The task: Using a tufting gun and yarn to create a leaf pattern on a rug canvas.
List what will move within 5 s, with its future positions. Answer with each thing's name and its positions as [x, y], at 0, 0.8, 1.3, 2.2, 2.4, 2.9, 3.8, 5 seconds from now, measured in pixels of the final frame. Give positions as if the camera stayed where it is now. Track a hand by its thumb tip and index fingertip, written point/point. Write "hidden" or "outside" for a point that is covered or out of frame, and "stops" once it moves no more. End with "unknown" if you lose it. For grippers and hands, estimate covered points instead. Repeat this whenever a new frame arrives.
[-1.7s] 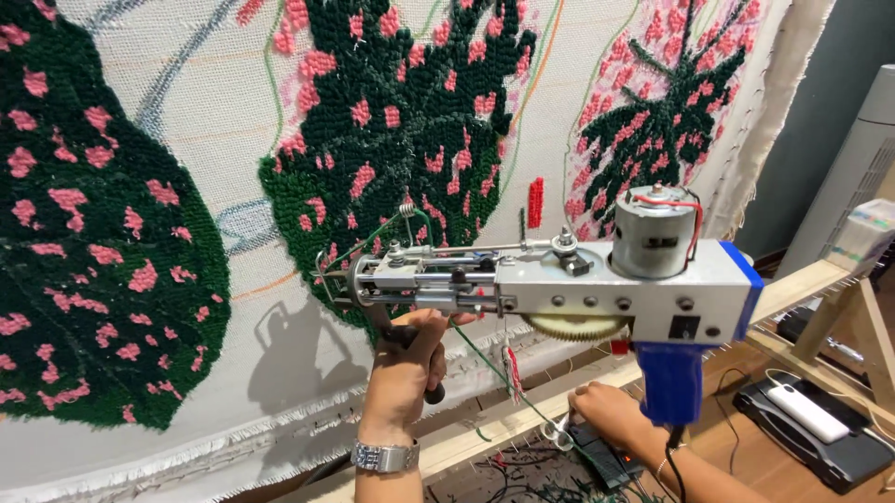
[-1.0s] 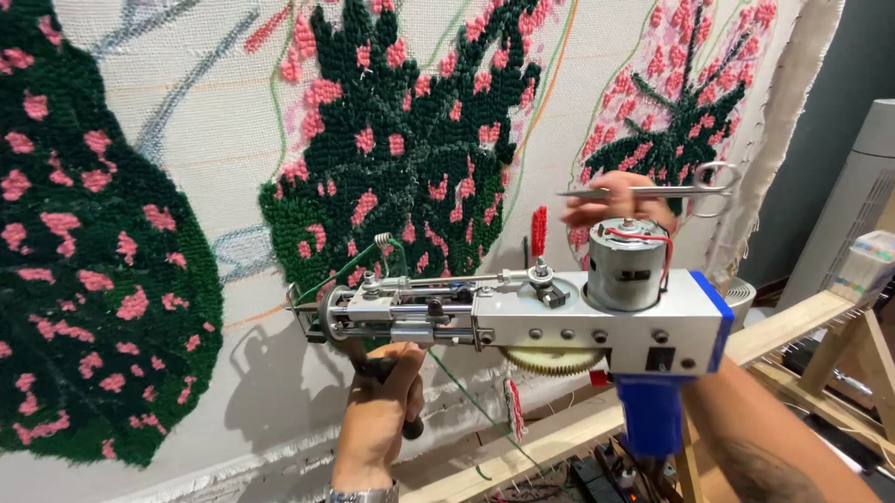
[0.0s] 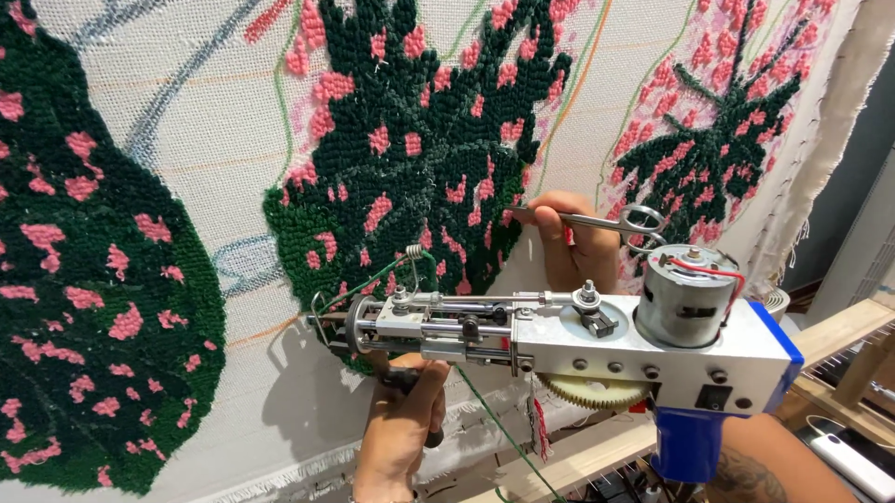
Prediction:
silver and blue tufting gun: [590, 349] [601, 355] [602, 354] [600, 354] [599, 354] [599, 351] [600, 352] [609, 361]
steel scissors: [594, 221] [591, 228] [565, 237] [565, 235] [567, 234] [591, 225] [591, 231] [561, 237]
green yarn strand: [501, 426] [507, 433] [509, 435] [512, 436] [514, 437] [512, 435] [516, 433] [521, 435]
right hand: [542, 214]/[537, 209] [542, 218]/[533, 210] [510, 217]/[510, 207] [512, 216]/[510, 207] [512, 218]/[511, 207] [539, 216]/[529, 205] [540, 220]/[526, 212] [509, 215]/[507, 206]

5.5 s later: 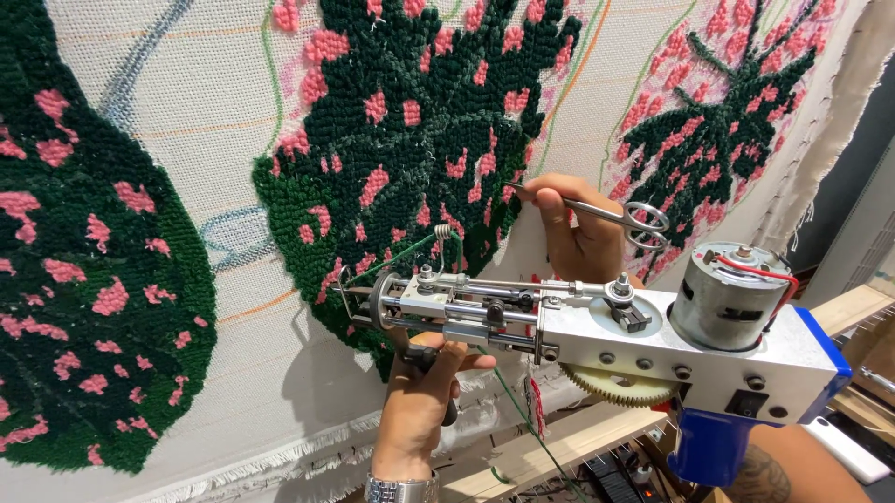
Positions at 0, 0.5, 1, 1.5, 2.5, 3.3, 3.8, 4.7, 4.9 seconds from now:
silver and blue tufting gun: [615, 341] [623, 346] [624, 348] [623, 351] [623, 349] [628, 351] stops
steel scissors: [597, 211] [608, 207] [592, 205] [610, 211] [632, 179] [609, 165] [627, 166] [650, 169] [633, 165]
right hand: [544, 196]/[532, 188] [552, 193]/[537, 184] [542, 193]/[529, 183] [555, 196]/[541, 186] [583, 162]/[567, 150] [556, 148]/[543, 136] [574, 151]/[557, 141] [598, 153]/[576, 144] [578, 150]/[559, 141]

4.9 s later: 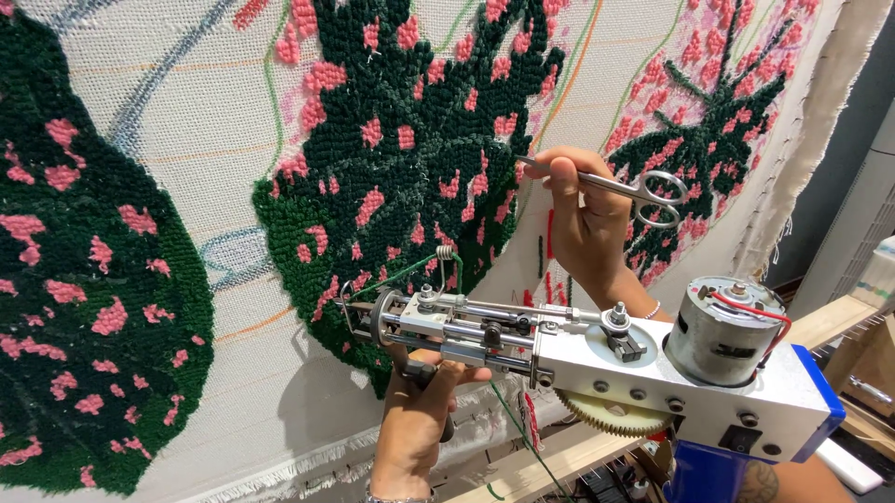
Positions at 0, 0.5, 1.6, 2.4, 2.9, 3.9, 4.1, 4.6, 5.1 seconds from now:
silver and blue tufting gun: [614, 366] [613, 368] [614, 371] [614, 366] [615, 367] [635, 357] [642, 347] [679, 318] [833, 356]
steel scissors: [610, 183] [622, 185] [617, 182] [620, 180] [597, 173] [582, 449] [579, 448] [607, 449] [607, 449]
green yarn strand: [517, 425] [518, 425] [517, 427] [516, 425] [515, 426] [522, 431] [521, 432] [553, 437] [660, 458]
left hand: [454, 356]/[455, 357] [454, 358]/[459, 358] [453, 359]/[452, 356] [453, 357]/[455, 355] [452, 356]/[457, 355] [479, 360]/[485, 365] [485, 359]/[488, 365] [516, 344]/[524, 342] [643, 374]/[646, 375]
right hand: [559, 170]/[541, 160] [574, 167]/[554, 161] [568, 167]/[549, 161] [573, 166]/[553, 159] [547, 161]/[531, 156] [598, 451]/[594, 433] [596, 451]/[590, 434] [843, 426]/[713, 383] outside/[851, 422]

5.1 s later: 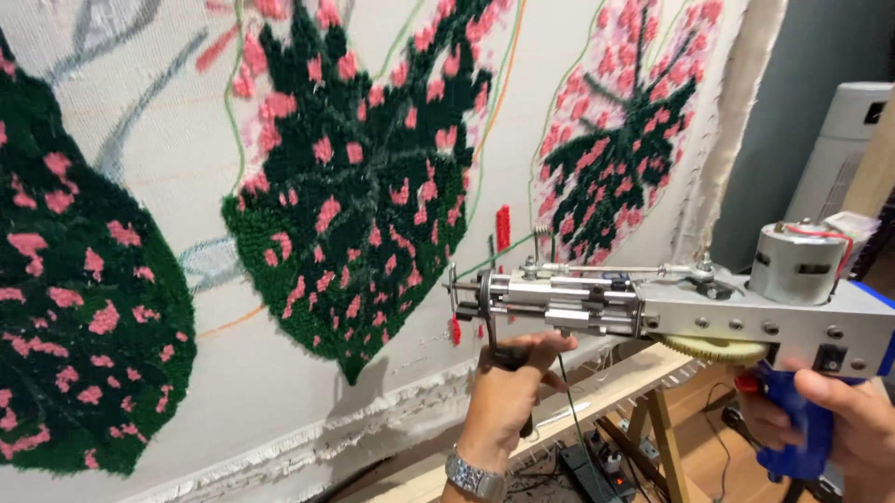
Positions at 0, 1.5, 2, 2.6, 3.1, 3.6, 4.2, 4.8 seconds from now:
silver and blue tufting gun: [706, 314] [720, 196] [654, 213] [658, 215] [687, 211] [738, 213] [735, 209] [709, 199]
green yarn strand: [572, 405] [598, 341] [583, 338] [596, 324] [598, 307] [599, 331] [582, 343] [587, 340]
left hand: [555, 339]/[563, 341] [584, 249]/[580, 246] [546, 234]/[546, 237] [542, 231]/[542, 229] [550, 227]/[552, 218] [585, 237]/[604, 241] [581, 276]/[587, 283] [581, 268]/[582, 276]
right hand: [808, 376]/[741, 372] [773, 270]/[749, 283] [678, 282]/[655, 287] [677, 282]/[658, 295] [716, 290]/[696, 289] [804, 297]/[753, 294] [804, 286]/[749, 293] [775, 273]/[726, 272]

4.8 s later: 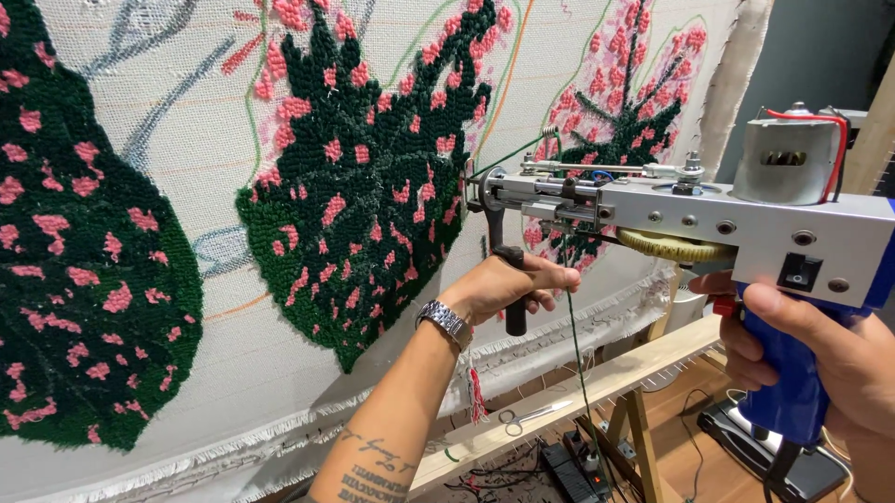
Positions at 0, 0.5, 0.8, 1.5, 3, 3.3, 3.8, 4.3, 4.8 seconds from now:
silver and blue tufting gun: [695, 218] [650, 207] [628, 212] [672, 211] [751, 238] [750, 237] [736, 226] [709, 217] [672, 210]
green yarn strand: [575, 349] [566, 337] [556, 331] [567, 333] [605, 361] [606, 361] [595, 352] [580, 350] [570, 346]
left hand: [571, 279]/[573, 287] [545, 240]/[551, 254] [540, 234]/[543, 246] [549, 230]/[559, 222] [594, 289]/[611, 286] [591, 286]/[611, 284] [587, 267]/[603, 279] [583, 270]/[587, 284] [558, 238]/[566, 253]
right hand: [755, 291]/[711, 289] [679, 277]/[654, 279] [653, 279]/[640, 290] [701, 281]/[678, 283] [818, 319]/[747, 319] [814, 317]/[751, 323] [811, 307]/[736, 306] [777, 292]/[718, 294] [711, 283]/[680, 287]

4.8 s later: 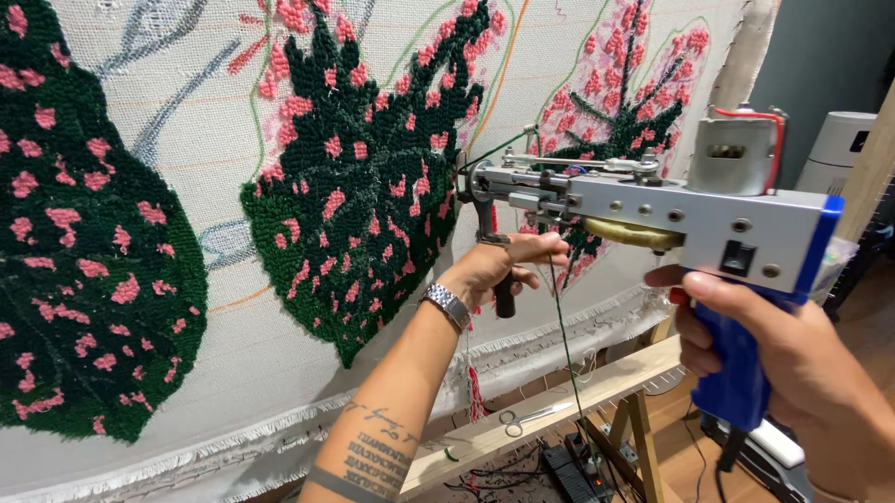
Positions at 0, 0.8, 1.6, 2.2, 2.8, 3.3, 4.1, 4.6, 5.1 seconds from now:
silver and blue tufting gun: [664, 210] [651, 202] [741, 249] [618, 286] [571, 241] [464, 236] [470, 270] [505, 287] [515, 309]
green yarn strand: [565, 342] hidden [633, 347] [528, 416] [536, 401] [576, 435] [419, 429] [417, 403] [416, 434]
left hand: [553, 236]/[562, 251] [543, 218]/[552, 228] [568, 269]/[598, 247] [509, 337]/[529, 332] [442, 308]/[468, 302] [375, 320]/[406, 307] [376, 337]/[395, 323] [398, 335]/[385, 360] [403, 341]/[403, 340]
right hand: [700, 280]/[671, 284] [678, 270]/[658, 290] [807, 340]/[733, 323] [746, 326]/[670, 315] [649, 481]/outside [822, 289]/[806, 307] [571, 332]/[559, 333] [572, 449]/[557, 430] [568, 415]/[564, 402]

